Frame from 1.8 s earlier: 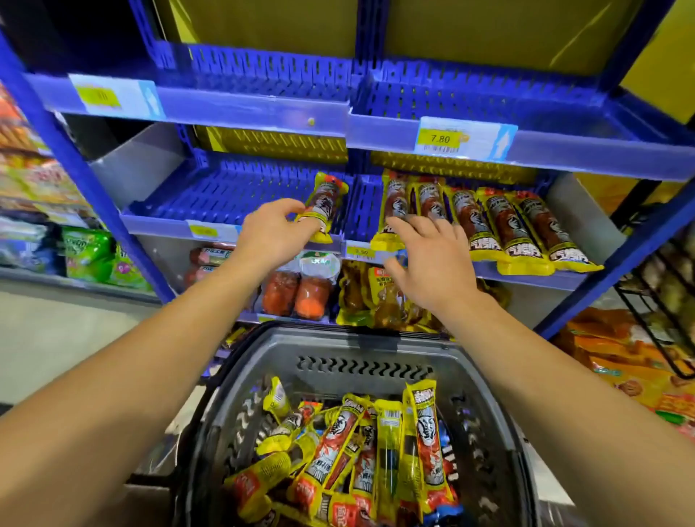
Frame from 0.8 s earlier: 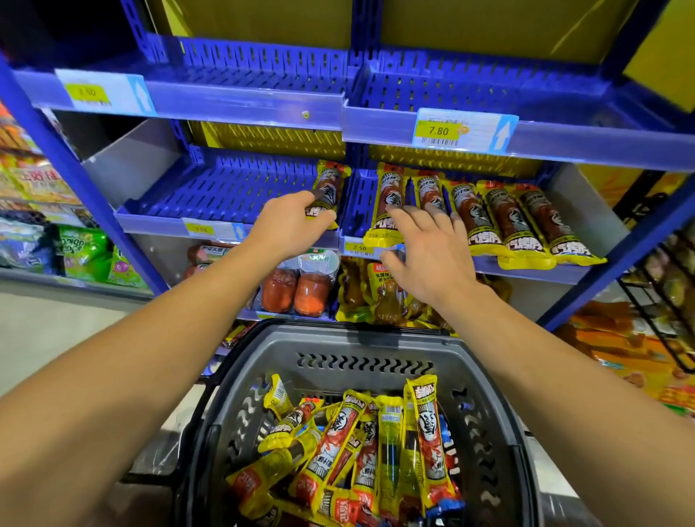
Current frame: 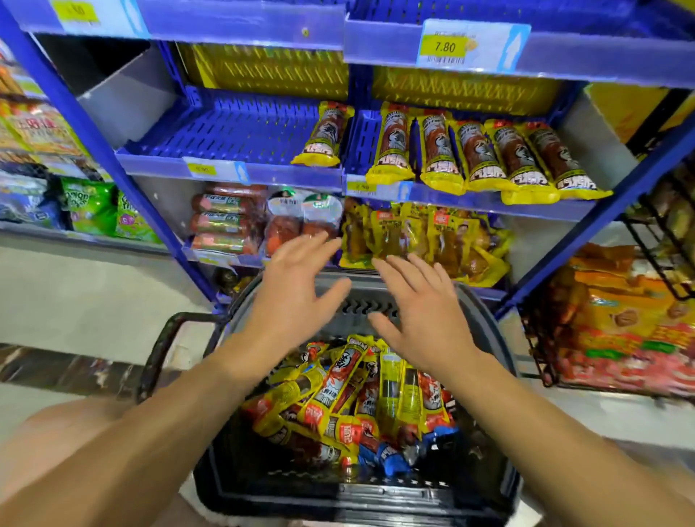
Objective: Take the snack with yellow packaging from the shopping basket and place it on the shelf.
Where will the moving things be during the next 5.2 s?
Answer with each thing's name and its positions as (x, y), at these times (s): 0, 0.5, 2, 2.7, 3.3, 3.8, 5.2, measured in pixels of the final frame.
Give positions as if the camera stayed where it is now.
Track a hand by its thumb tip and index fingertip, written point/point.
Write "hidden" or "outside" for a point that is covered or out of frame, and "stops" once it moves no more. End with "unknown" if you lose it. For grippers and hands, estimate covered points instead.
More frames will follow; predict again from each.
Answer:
yellow snack pack: (338, 379) (347, 364) (330, 369) (309, 381) (295, 352) (262, 293) (261, 133)
yellow snack pack: (431, 393) (422, 351) (424, 352) (405, 372) (373, 361) (329, 294) (355, 149)
left hand: (347, 278)/(336, 242) (349, 378)/(337, 348) (341, 322)/(342, 321) (302, 354)/(295, 329) (275, 392)/(280, 390) (269, 366)/(274, 346) (266, 159)/(252, 127)
right hand: (369, 312)/(377, 258) (407, 385)/(422, 348) (420, 310)/(419, 303) (414, 337)/(423, 324) (400, 392)/(393, 394) (349, 370)/(341, 347) (368, 194)/(371, 190)

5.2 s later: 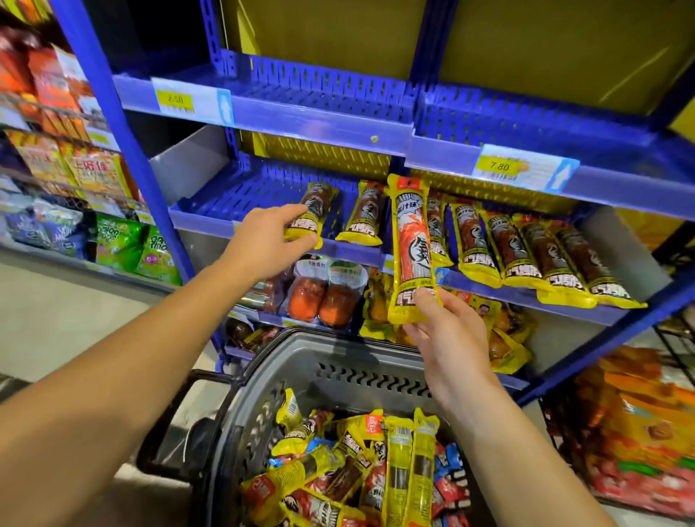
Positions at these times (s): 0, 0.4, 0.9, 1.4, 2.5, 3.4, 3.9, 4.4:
yellow snack pack: (312, 211) (330, 208) stops
yellow snack pack: (412, 248) (419, 241) (401, 248) (289, 223) (289, 202) stops
left hand: (316, 236)/(305, 205) (332, 230)/(317, 203) (328, 218)/(325, 205) (291, 244)/(286, 207) (288, 228)/(276, 197) (279, 225)/(281, 194) (285, 264)/(281, 228) (315, 475)/(301, 451)
right hand: (415, 286)/(417, 280) (421, 278)/(434, 273) (401, 298)/(406, 284) (298, 279)/(314, 241) (361, 243)/(360, 213) (350, 254)/(356, 213) (334, 315)/(347, 258) (372, 488)/(385, 424)

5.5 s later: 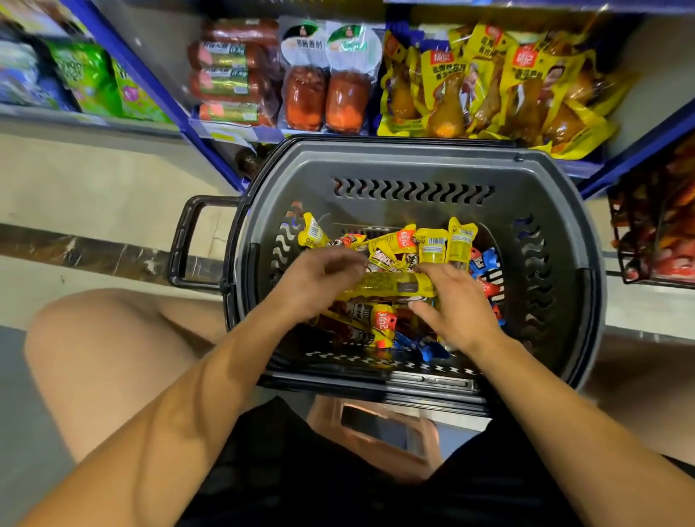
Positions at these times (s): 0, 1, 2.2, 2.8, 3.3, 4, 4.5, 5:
yellow snack pack: (362, 316) (345, 300) (167, 20) outside outside stops
yellow snack pack: (380, 286) (428, 246) outside outside outside outside outside outside
left hand: (362, 269)/(372, 262) (327, 292)/(321, 282) (150, 115)/(148, 100) outside outside outside outside outside
right hand: (408, 301)/(417, 263) (418, 274)/(429, 268) (298, 84)/(303, 23) outside outside outside outside outside

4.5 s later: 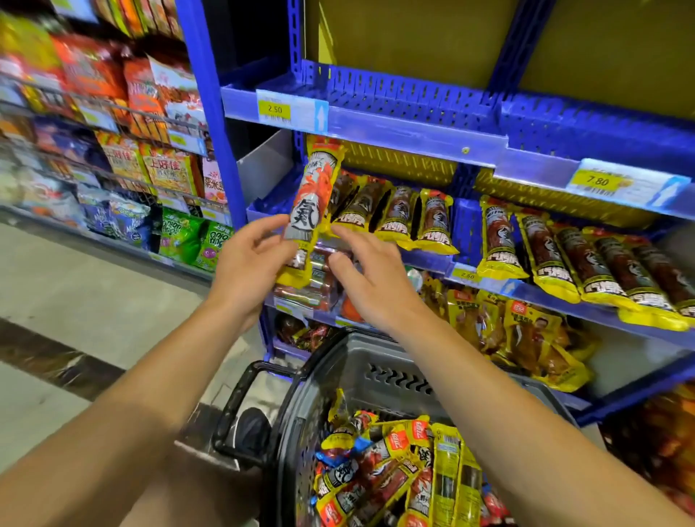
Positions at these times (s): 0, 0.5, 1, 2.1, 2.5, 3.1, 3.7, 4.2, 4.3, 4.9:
yellow snack pack: (309, 209) (296, 188) (301, 187) (288, 199) stops
yellow snack pack: (364, 459) (364, 459) (364, 459) (364, 459) (364, 459) (370, 462) (374, 459) (385, 466) (385, 467) (374, 442)
yellow snack pack: (445, 475) (445, 475) (445, 475) (445, 475) (445, 475) (442, 473) (436, 466) (460, 471) (461, 473) (457, 462)
left hand: (297, 249)/(296, 221) (279, 193)/(273, 208) (285, 190)/(281, 201) (387, 460)/(373, 419) (399, 474)/(393, 448) (372, 466)/(363, 456) (391, 459)/(379, 449) (400, 461)/(400, 459) (405, 462)/(398, 460) (398, 453)/(388, 420)
right hand: (333, 250)/(332, 224) (378, 229)/(389, 205) (376, 244)/(387, 213) (456, 501)/(470, 447) (453, 500)/(471, 463) (440, 487)/(451, 463) (426, 470)/(430, 465) (467, 494)/(453, 447) (475, 476)/(456, 454) (461, 505)/(474, 439)

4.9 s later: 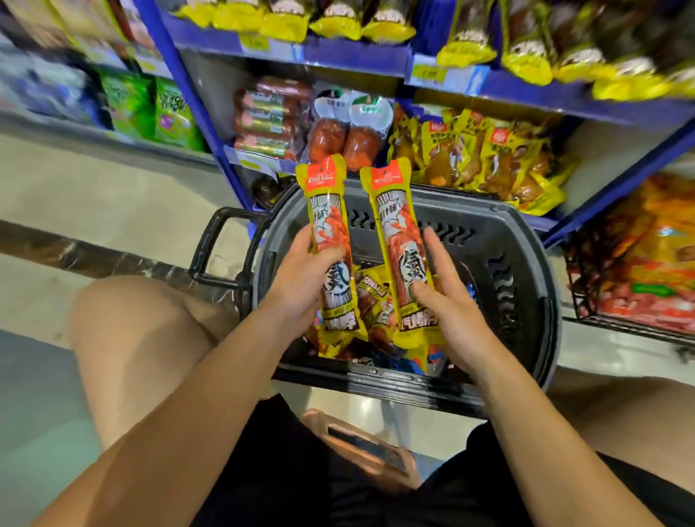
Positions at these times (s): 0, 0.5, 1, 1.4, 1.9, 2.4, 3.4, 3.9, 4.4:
yellow snack pack: (331, 252) (328, 135) outside outside outside outside stops
yellow snack pack: (404, 253) (417, 135) (365, 16) (334, 7) (340, 39) (313, 31) outside outside outside
left hand: (349, 252)/(342, 231) (332, 163)/(333, 131) (246, 34)/(221, 21) outside outside (283, 39)/(285, 24) outside (286, 5)/outside (303, 78)/(287, 40)
right hand: (405, 285)/(420, 232) (399, 196)/(429, 132) (350, 77)/outside (330, 71)/outside (329, 87)/(348, 26) (317, 62)/(313, 35) (344, 58)/(366, 9) (345, 61)/(366, 5) (346, 117)/(363, 61)

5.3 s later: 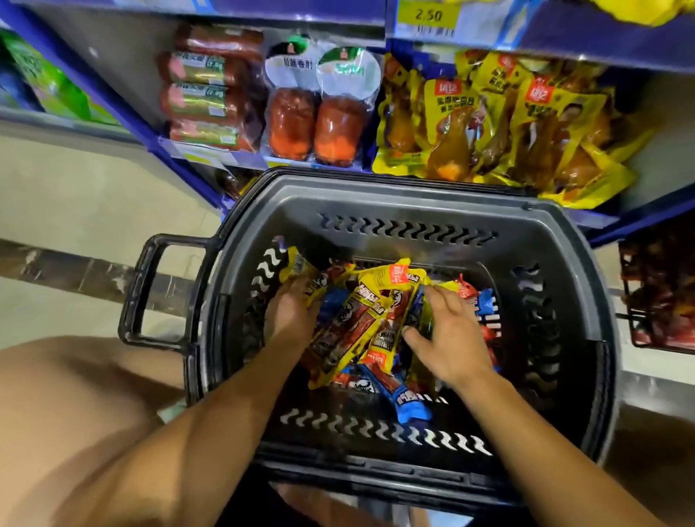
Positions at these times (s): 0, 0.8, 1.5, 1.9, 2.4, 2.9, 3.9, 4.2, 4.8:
yellow snack pack: (320, 283) (399, 330) (366, 325) (370, 323) (365, 325) (329, 345) (221, 284) (101, 49) outside
yellow snack pack: hidden hidden (436, 334) (434, 325) (438, 337) (450, 315) hidden hidden hidden
left hand: (318, 299)/(307, 272) (387, 401)/(393, 334) (365, 335)/(373, 333) (368, 333)/(377, 332) (363, 330)/(369, 332) (331, 346)/(339, 349) (240, 327)/(251, 279) (114, 100)/(157, 77) outside
right hand: (403, 323)/(425, 282) (413, 289)/(417, 295) (423, 345)/(430, 347) (419, 345)/(426, 338) (450, 311)/(439, 294) (440, 310)/(431, 325) (416, 299)/(439, 198) (402, 216)/(448, 121) (414, 105)/(448, 4)

